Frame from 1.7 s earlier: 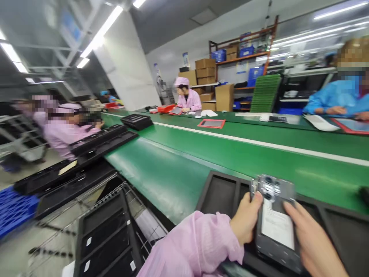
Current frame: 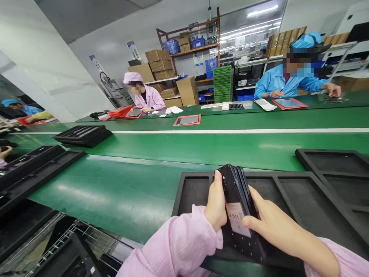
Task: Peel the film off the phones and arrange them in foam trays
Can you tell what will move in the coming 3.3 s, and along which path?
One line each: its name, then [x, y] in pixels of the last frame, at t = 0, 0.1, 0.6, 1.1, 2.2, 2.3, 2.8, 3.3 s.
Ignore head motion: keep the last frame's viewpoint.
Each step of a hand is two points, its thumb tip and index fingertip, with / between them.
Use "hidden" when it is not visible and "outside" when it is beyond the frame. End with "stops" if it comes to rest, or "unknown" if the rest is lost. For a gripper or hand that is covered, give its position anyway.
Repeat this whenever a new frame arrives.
stack of black smartphones: [241, 212] [241, 215] [234, 210] [234, 209] [239, 195] [242, 183] [241, 214] [247, 232]
left hand: [218, 168]/[233, 178] [226, 171]/[232, 174] [222, 167]/[229, 171] [224, 169]/[229, 170] [208, 162]/[223, 165] [224, 189]/[228, 171] [240, 227]/[234, 206] [240, 232]/[238, 219]
right hand: [237, 215]/[233, 189] [236, 214]/[234, 187] [233, 189]/[229, 176] [231, 188]/[231, 176] [239, 206]/[235, 191] [236, 192]/[239, 177] [243, 229]/[240, 202] [253, 257]/[247, 221]

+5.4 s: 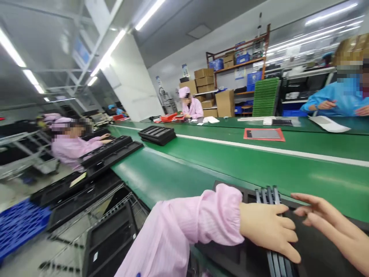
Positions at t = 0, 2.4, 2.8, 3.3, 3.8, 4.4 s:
stack of black smartphones: [274, 231] [267, 218] [268, 224] [268, 226] [268, 225] [270, 231]
left hand: [283, 245]/[289, 259] [265, 211]/[264, 193] [264, 203]/[261, 193] [264, 207]/[261, 194] [263, 216]/[263, 193] [265, 217]/[262, 192]

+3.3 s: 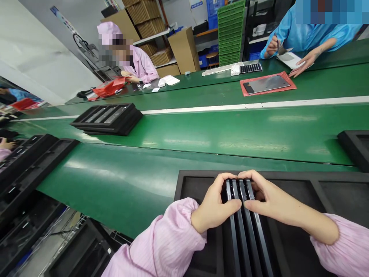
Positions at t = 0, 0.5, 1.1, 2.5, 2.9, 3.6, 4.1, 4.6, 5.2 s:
stack of black smartphones: [248, 227] [248, 228] [250, 232] [252, 236] [252, 238] [254, 237] [257, 242] [278, 249] [292, 248]
left hand: [240, 203]/[236, 180] [241, 220]/[239, 178] [244, 217]/[237, 176] [234, 178]/[256, 180] [232, 198]/[245, 168] [234, 166]/[249, 172] [243, 170]/[247, 163] [275, 245]/[260, 197] outside/[281, 234]
right hand: [246, 202]/[238, 182] [252, 214]/[237, 182] [248, 212]/[236, 180] [266, 270]/[252, 184] outside/[249, 189] [255, 239]/[247, 176] [236, 228]/[236, 174] [294, 242]/[292, 176] [298, 219]/[282, 227]

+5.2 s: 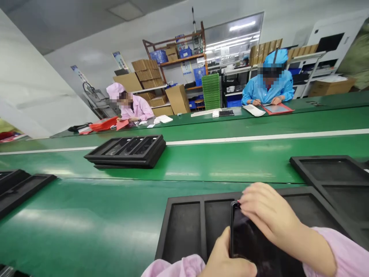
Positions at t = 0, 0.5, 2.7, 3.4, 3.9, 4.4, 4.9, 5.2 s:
stack of black smartphones: [254, 245] [238, 228] [236, 232] [239, 242] [230, 237] [246, 240] [237, 230] [228, 210]
left hand: [258, 276]/[250, 240] [244, 242]/[236, 219] [239, 237]/[235, 220] [227, 215]/[228, 214] [227, 217]/[225, 209] [248, 245]/[247, 226] [235, 226]/[234, 215] [222, 209]/[225, 207]
right hand: [251, 216]/[245, 228] [253, 258]/[230, 251] [258, 271]/[238, 276] [237, 197]/[245, 199] unknown

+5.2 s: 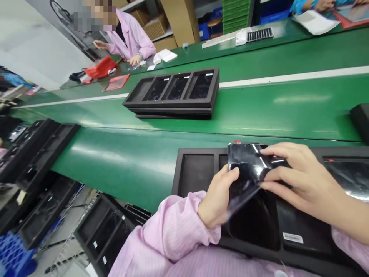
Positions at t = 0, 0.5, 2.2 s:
stack of black smartphones: [251, 168] [246, 166] [250, 191]
left hand: [243, 167]/[245, 164] [240, 166]/[240, 166] [243, 170]/[244, 172]
right hand: [264, 179]/[267, 182] [267, 154]/[268, 158] [263, 182]/[258, 184]

